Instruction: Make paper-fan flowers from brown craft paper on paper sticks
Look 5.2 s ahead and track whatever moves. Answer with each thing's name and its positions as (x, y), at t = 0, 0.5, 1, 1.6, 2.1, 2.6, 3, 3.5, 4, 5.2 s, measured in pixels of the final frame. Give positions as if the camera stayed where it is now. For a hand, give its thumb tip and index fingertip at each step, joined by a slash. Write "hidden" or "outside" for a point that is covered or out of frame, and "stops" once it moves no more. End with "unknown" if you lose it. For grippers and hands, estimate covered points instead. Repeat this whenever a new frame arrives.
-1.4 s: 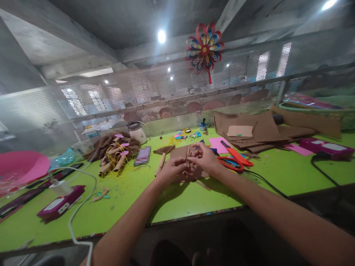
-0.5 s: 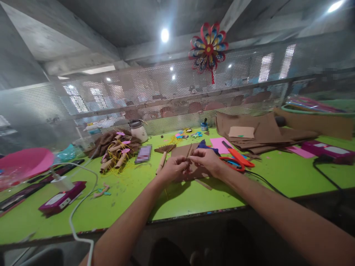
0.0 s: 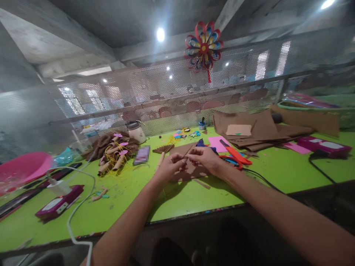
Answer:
left hand: (189, 161)/(186, 162) (187, 158)/(187, 161) (187, 159)/(185, 164) (189, 159)/(185, 157) (186, 158)/(185, 156) (183, 157)/(182, 153) (182, 157)/(182, 154) (183, 158)/(183, 155) (181, 157)/(182, 157) (186, 159)/(184, 161)
right hand: (187, 157)/(188, 159) (187, 158)/(188, 159) (186, 162)/(187, 162) (188, 156)/(189, 155) (188, 156)/(188, 154) (191, 152)/(193, 151) (189, 154)/(188, 145) (188, 155)/(190, 153) (187, 159)/(187, 156) (191, 155)/(191, 155)

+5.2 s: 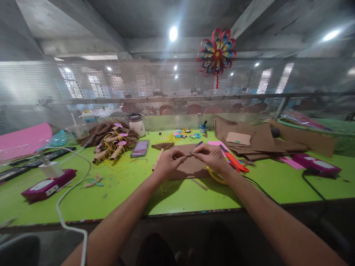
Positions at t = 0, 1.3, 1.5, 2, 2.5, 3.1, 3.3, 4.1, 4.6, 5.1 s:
pleated brown craft paper: (188, 156) (188, 158) (188, 161) (189, 161) (188, 155) (191, 155) (191, 156) (186, 158) (183, 165) (186, 149)
left hand: (187, 158)/(185, 159) (186, 160)/(189, 157) (187, 163)/(189, 164) (185, 163)/(183, 167) (189, 159)/(186, 161) (189, 161)/(187, 162) (189, 160)/(187, 164) (188, 167)/(186, 166) (184, 164)/(183, 165) (185, 160)/(185, 164)
right hand: (193, 154)/(194, 155) (191, 161)/(188, 162) (193, 162)/(189, 164) (197, 153)/(199, 158) (188, 156)/(187, 158) (189, 155)/(191, 159) (188, 157)/(192, 160) (186, 161)/(189, 164) (185, 166)/(182, 165) (188, 161)/(183, 157)

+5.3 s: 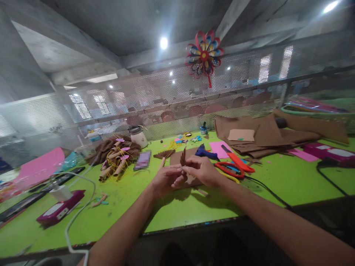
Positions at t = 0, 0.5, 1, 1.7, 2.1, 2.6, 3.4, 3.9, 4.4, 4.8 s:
pleated brown craft paper: (183, 158) (184, 158) (188, 159) (187, 163) (175, 167) (166, 168) hidden hidden hidden (173, 164)
left hand: (183, 170)/(184, 173) (185, 169)/(186, 173) (186, 170)/(188, 174) (156, 162)/(156, 166) (162, 164)/(160, 170) (163, 167)/(158, 170) (160, 168)/(158, 167) (159, 163)/(158, 163) (160, 161)/(162, 162) (164, 156)/(166, 161)
right hand: (185, 169)/(181, 168) (184, 168)/(184, 167) (187, 168)/(190, 168) (190, 170)/(190, 170) (176, 174)/(178, 171) (162, 162)/(163, 164) unknown

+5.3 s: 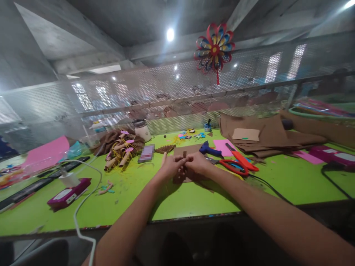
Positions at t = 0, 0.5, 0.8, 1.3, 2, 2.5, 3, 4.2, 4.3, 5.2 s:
pleated brown craft paper: (184, 157) (187, 156) (187, 153) (185, 154) (183, 154) (185, 156) (184, 154) (184, 149) stops
right hand: (186, 166)/(187, 167) (185, 155)/(189, 157) (187, 149)/(189, 150) (188, 153)/(192, 154) (193, 150)/(188, 141) (190, 151)/(191, 152) (188, 152)/(190, 153) (184, 155)/(186, 157) stops

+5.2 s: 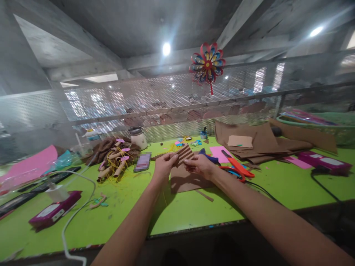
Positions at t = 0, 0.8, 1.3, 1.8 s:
pleated brown craft paper: (184, 154) (187, 163) (181, 154) (180, 153)
left hand: (181, 156)/(180, 155) (186, 160)/(185, 163) (180, 158)/(179, 159) (178, 159)/(179, 158)
right hand: (184, 162)/(184, 163) (189, 157)/(191, 158) (188, 153)/(189, 150) (190, 149)/(190, 146)

